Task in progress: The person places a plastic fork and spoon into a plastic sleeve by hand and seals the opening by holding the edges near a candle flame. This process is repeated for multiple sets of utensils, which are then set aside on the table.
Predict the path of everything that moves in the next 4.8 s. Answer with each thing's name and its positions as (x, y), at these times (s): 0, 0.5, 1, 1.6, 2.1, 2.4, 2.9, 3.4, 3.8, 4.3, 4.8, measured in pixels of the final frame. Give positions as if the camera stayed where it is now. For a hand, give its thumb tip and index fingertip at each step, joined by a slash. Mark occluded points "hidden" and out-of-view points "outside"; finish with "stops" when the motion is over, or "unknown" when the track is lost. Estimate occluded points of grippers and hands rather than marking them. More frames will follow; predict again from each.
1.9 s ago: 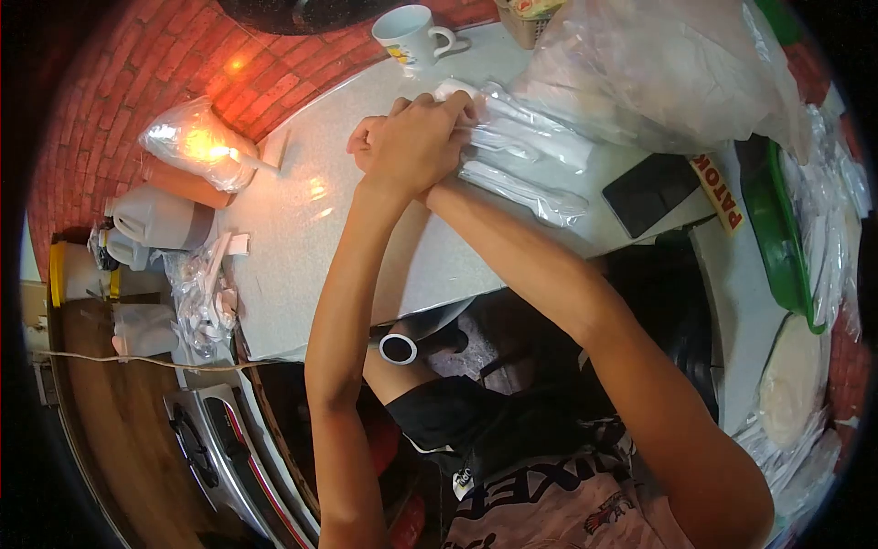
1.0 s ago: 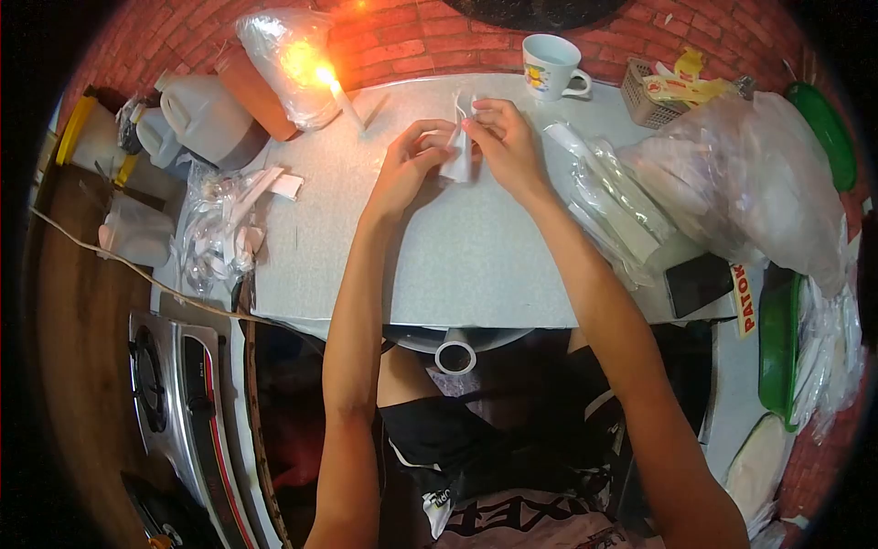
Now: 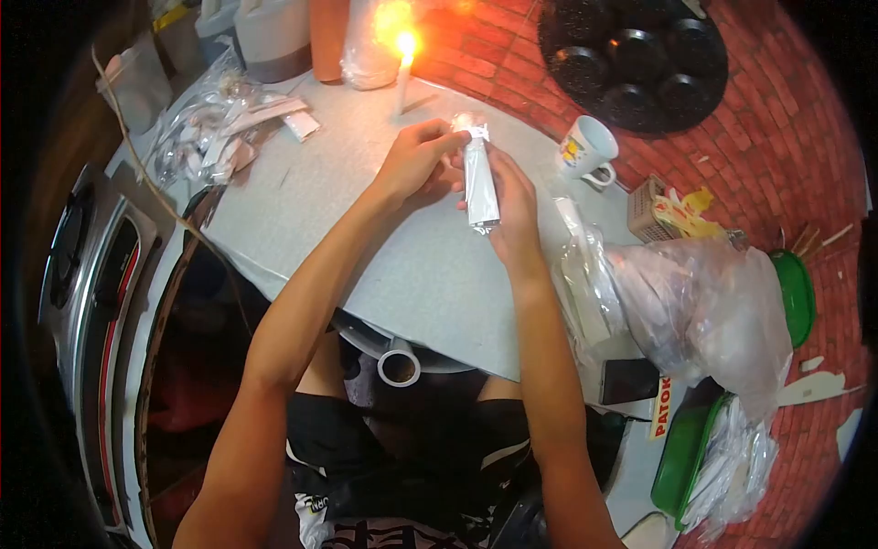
clear plastic sleeve with white utensils: (479, 176) (461, 184) (489, 136) (483, 148) (477, 145) (472, 158) (457, 181) (459, 185) stops
left hand: (464, 135)/(458, 151) (475, 143)/(467, 149) (456, 168)/(471, 138) (474, 138)/(485, 168) (468, 135)/(470, 166) (480, 140)/(489, 165) (472, 163)/(483, 164) (482, 165)/(482, 161) (484, 159)/(477, 168) (476, 147)/(472, 163) (458, 138)/(480, 136)
right hand: (493, 155)/(470, 144) (484, 158)/(483, 160) (519, 155)/(506, 149) (501, 155)/(489, 157) (545, 157)/(530, 158) (533, 156)/(517, 159) (520, 157)/(505, 160) (501, 159)/(492, 167) (496, 161)/(488, 167) (483, 167)/(480, 171) (488, 166)/(481, 173)

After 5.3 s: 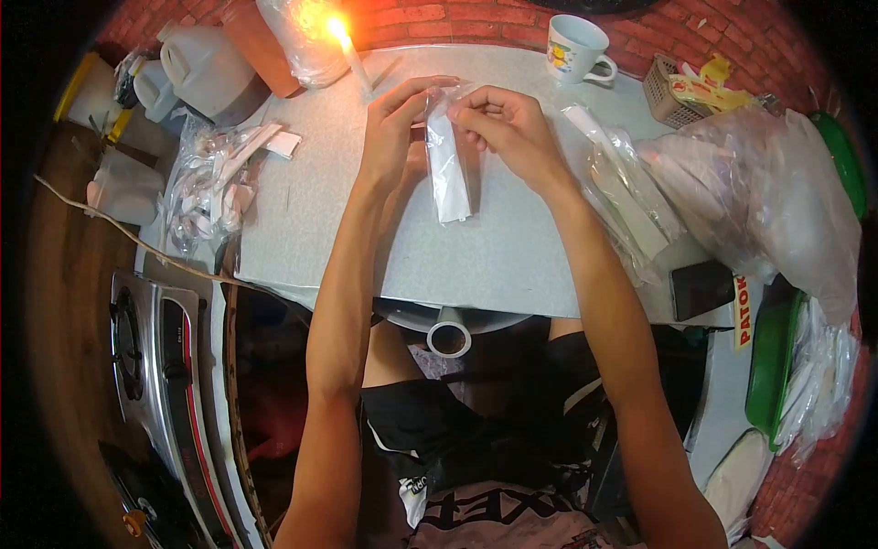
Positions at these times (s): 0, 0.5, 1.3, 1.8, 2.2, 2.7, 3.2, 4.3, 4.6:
clear plastic sleeve with white utensils: (447, 156) (453, 160) (456, 168) (459, 166) (451, 156) (436, 138) (442, 124) (397, 71) (373, 69)
left hand: (430, 92)/(453, 82) (435, 89)/(452, 83) (431, 95)/(456, 99) (450, 95)/(455, 107) (433, 84)/(440, 93) (364, 76)/(374, 77) (378, 84)/(401, 73) (407, 78)/(432, 92) (382, 73)/(410, 86)
right hand: (457, 111)/(453, 119) (445, 117)/(459, 114) (463, 103)/(464, 112) (476, 92)/(471, 102) (440, 138)/(435, 124) (439, 151)/(438, 151) (439, 129)/(436, 132) (419, 136)/(423, 154) (412, 157)/(417, 164)

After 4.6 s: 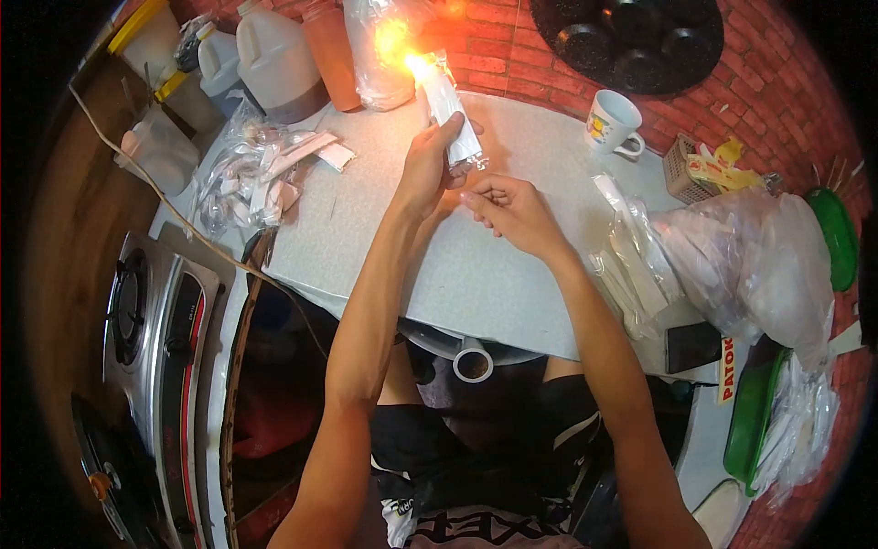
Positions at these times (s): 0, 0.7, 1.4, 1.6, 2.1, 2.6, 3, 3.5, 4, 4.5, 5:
clear plastic sleeve with white utensils: (447, 110) (444, 114) (464, 122) (482, 117) (526, 183) (507, 195) (509, 206) (509, 215) (509, 220) (506, 223) (498, 222)
left hand: (456, 116)/(475, 133) (447, 111)/(473, 124) (466, 118)/(486, 132) (495, 130)/(510, 151) (528, 180)/(521, 191) (503, 143)/(504, 152) (515, 155)/(513, 163) (518, 163)/(516, 173) (522, 168)/(518, 178) (519, 171)/(517, 182) (513, 168)/(516, 170)
right hand: (466, 197)/(467, 204) (466, 198)/(470, 207) (471, 193)/(472, 204) (511, 164)/(497, 171) (534, 151)/(527, 157) (535, 146)/(516, 160) (549, 136)/(529, 153) (540, 145)/(523, 164) (535, 149)/(522, 165) (534, 148)/(522, 174) (533, 154)/(522, 174)

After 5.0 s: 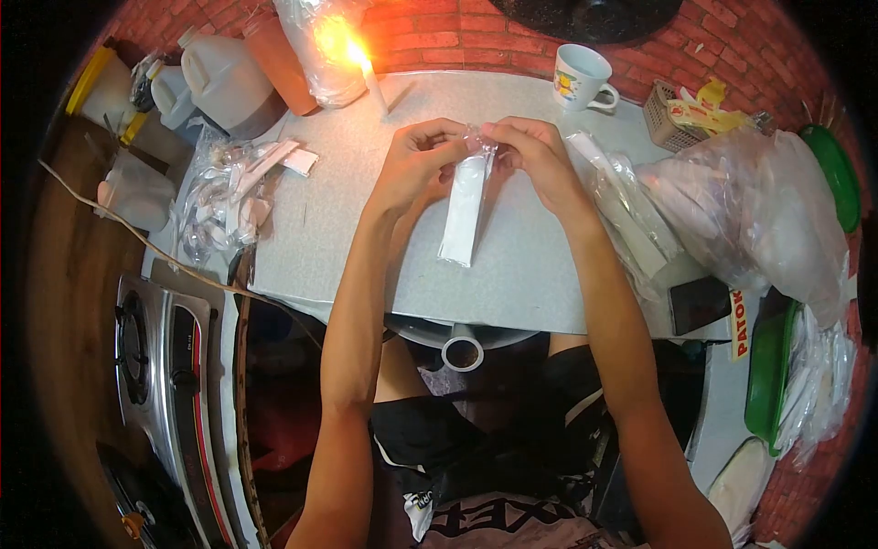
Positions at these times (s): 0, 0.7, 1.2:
left hand: (472, 142)/(478, 143) (461, 129)/(465, 136) (453, 121)/(460, 133)
right hand: (492, 123)/(485, 146) (485, 135)/(477, 141) (478, 139)/(471, 140)

